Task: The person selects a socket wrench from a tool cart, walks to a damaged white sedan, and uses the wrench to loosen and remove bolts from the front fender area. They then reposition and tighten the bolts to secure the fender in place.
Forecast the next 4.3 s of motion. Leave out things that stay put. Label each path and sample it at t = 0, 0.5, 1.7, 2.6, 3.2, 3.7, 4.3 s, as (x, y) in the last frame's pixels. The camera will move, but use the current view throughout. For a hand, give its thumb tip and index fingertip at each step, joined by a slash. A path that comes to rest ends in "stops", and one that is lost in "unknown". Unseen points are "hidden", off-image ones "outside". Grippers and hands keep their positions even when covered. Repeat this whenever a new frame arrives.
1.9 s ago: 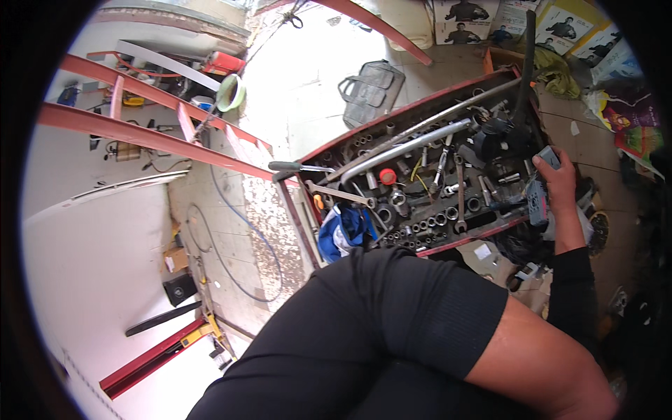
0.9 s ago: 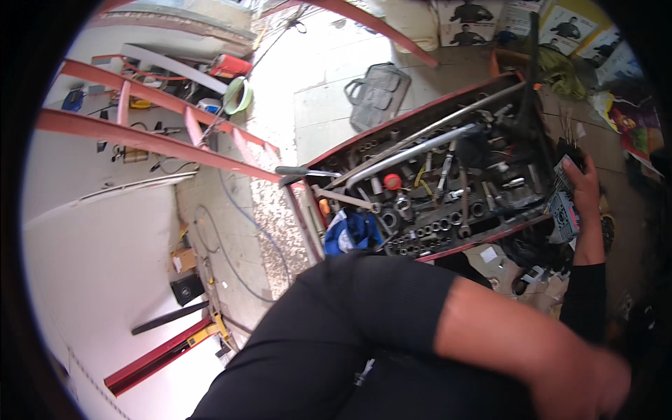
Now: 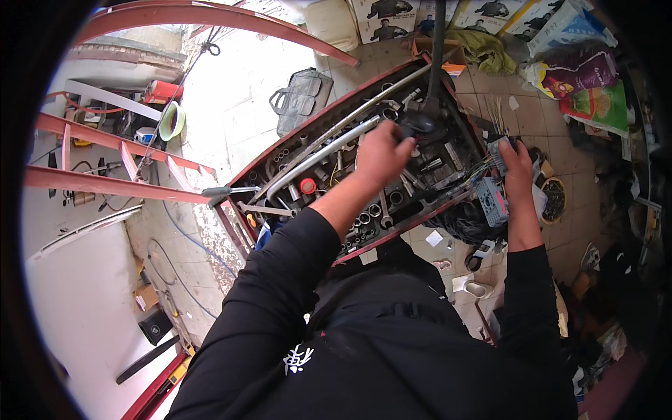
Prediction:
grey connector block with wires: (500, 154) (481, 155) (510, 156) (416, 145) (441, 292) (457, 296) hidden
grey module with pink markings: (490, 202) (480, 198) (452, 181) (436, 254) (421, 302) hidden hidden
blue and white cloth: (267, 235) (267, 235) (281, 247) (289, 238) (289, 237) (284, 233) (306, 262)
round black plastic part: (418, 124) (445, 150) hidden hidden hidden hidden hidden
left hand: (412, 143)/(398, 139) (431, 203)/(433, 177) (286, 258)/(280, 242) (275, 241)/(272, 224) (278, 234)/(273, 219) (270, 233)/(261, 214) (295, 252)/(288, 234)
right hand: (502, 141)/(500, 136) (478, 142)/(484, 136) (506, 147)/(506, 144) (412, 169)/(429, 156) (432, 287)/(444, 282) (449, 296)/(460, 299) (423, 333)/(426, 328)

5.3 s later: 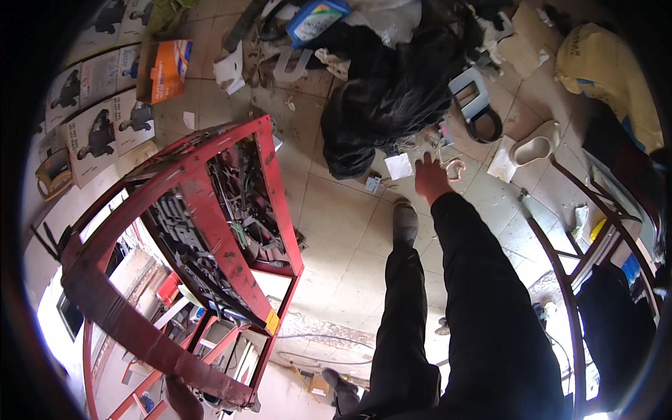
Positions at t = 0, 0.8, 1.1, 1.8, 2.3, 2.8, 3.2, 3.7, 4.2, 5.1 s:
blue and white cloth: hidden hidden hidden hidden hidden (217, 389) (217, 389) (217, 389) (224, 389) (232, 381)
small chrome socket: hidden hidden hidden (467, 277) outside hidden outside outside (215, 384) (208, 365)
left hand: (176, 375)/(173, 365) (181, 377)/(175, 361) (188, 362)/(185, 357) (187, 349)/(185, 346) (182, 338)/(185, 329) (216, 397)/(212, 387) outside outside (233, 396)/(233, 394) (242, 391)/(240, 387)
right hand: (421, 175)/(423, 167) (441, 197)/(443, 195) (445, 224)/(445, 222) (469, 258)/(461, 265) unknown

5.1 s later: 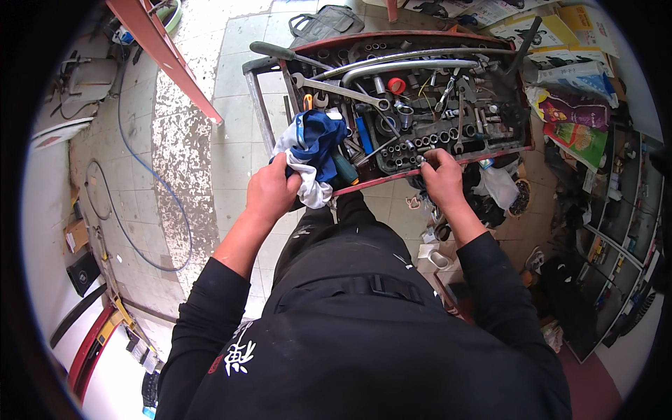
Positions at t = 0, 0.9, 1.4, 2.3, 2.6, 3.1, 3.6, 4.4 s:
blue and white cloth: (312, 155) (313, 152) (322, 156) (267, 168) (268, 168) (249, 158) (265, 151) (252, 155)
green and yellow screwdriver: (344, 168) (344, 168) (344, 168) (344, 168) (344, 168) (344, 168) (342, 155) (330, 177)
left hand: (293, 173)/(286, 165) (313, 180)/(283, 145) (317, 173)/(306, 154) (264, 188)/(254, 172) (263, 191)/(254, 173) (248, 180)/(244, 170) (258, 166)/(258, 156) (247, 168)/(248, 159)
right hand: (424, 163)/(427, 158) (365, 44)/(370, 43) (363, 46)/(369, 42) (362, 50)/(369, 46) (364, 50)/(367, 49) (323, 128)/(313, 102) (330, 130)/(339, 131) (340, 134)/(340, 129)

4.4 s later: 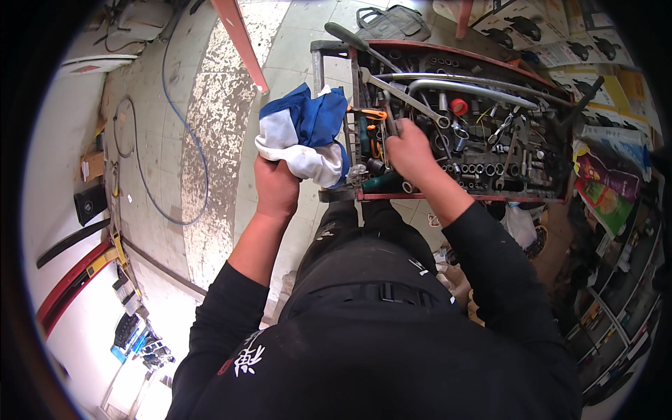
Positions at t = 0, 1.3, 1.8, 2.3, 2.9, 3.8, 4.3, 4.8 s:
blue and white cloth: (302, 136) (335, 139) (336, 141) (337, 142) (351, 147) (379, 166) hidden hidden
ratchet wrench with dark handle: hidden hidden hidden hidden (429, 149) (335, 261) (224, 318) (200, 336)
silver combination spanner: (393, 124) (400, 119) (404, 159) hidden hidden hidden hidden hidden
left hand: (292, 147)/(295, 138) (331, 152)/(327, 137) (327, 152)/(322, 138) (327, 157)/(321, 141) (347, 166)/(335, 141) (315, 281)/(310, 277) (217, 325)/(216, 320) (204, 344)/(203, 341)
right hand: (391, 139)/(392, 133) (388, 146)/(396, 140) (406, 173)/(402, 166) (385, 141)/(387, 137) (412, 153)/(413, 153) (347, 238)/(350, 246) (233, 315)/(239, 311) (199, 334)/(202, 326)

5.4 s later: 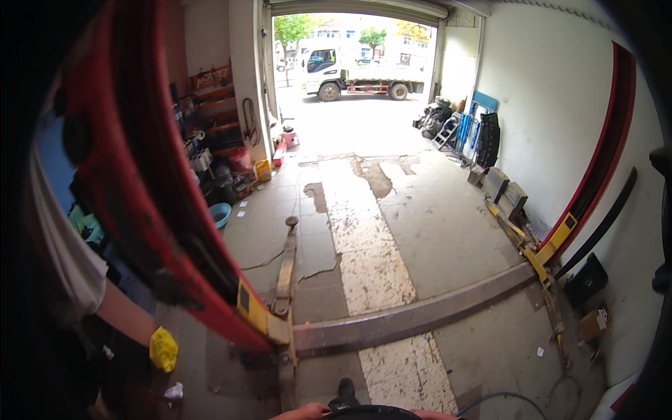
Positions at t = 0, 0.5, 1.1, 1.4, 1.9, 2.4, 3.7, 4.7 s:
left hand: (328, 413)/(333, 410) (340, 270)/(340, 281) (350, 189)/(351, 195) (350, 161)/(350, 167) (341, 137)/(342, 141) (332, 126)/(332, 129) (317, 102)/(318, 103) (305, 104)/(305, 106)
right hand: (399, 414)/(395, 418) (429, 310)/(422, 315) (383, 181)/(379, 185) (379, 156)/(376, 161) (369, 130)/(367, 133) (357, 117)/(355, 120) (337, 96)/(338, 97) (326, 100)/(327, 102)

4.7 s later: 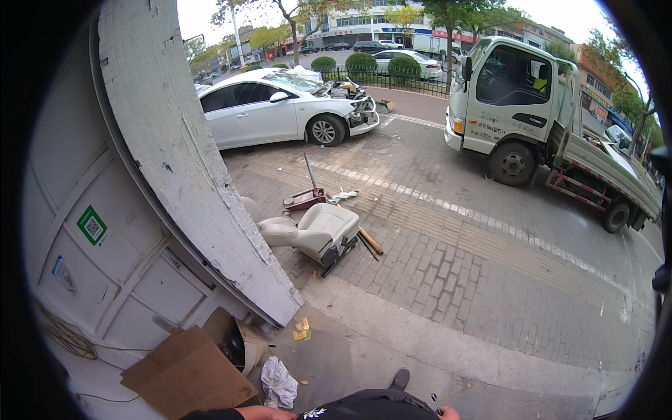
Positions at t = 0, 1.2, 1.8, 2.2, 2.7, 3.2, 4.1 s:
ratchet wrench with dark handle: (436, 403) (473, 208) (454, 156) (445, 134) (439, 118) (434, 107) (431, 95)
left hand: (307, 416)/outside (386, 230)/(381, 237) (388, 152)/(384, 155) (401, 150)/(399, 155) (389, 119)/(387, 122) (402, 117)/(400, 120) (403, 100)/(402, 101)
right hand: (428, 414)/(434, 410) (474, 211)/(476, 213) (460, 184)/(463, 188) (446, 135)/(447, 136) (440, 132)/(443, 135) (435, 108)/(436, 109) (432, 95)/(433, 96)

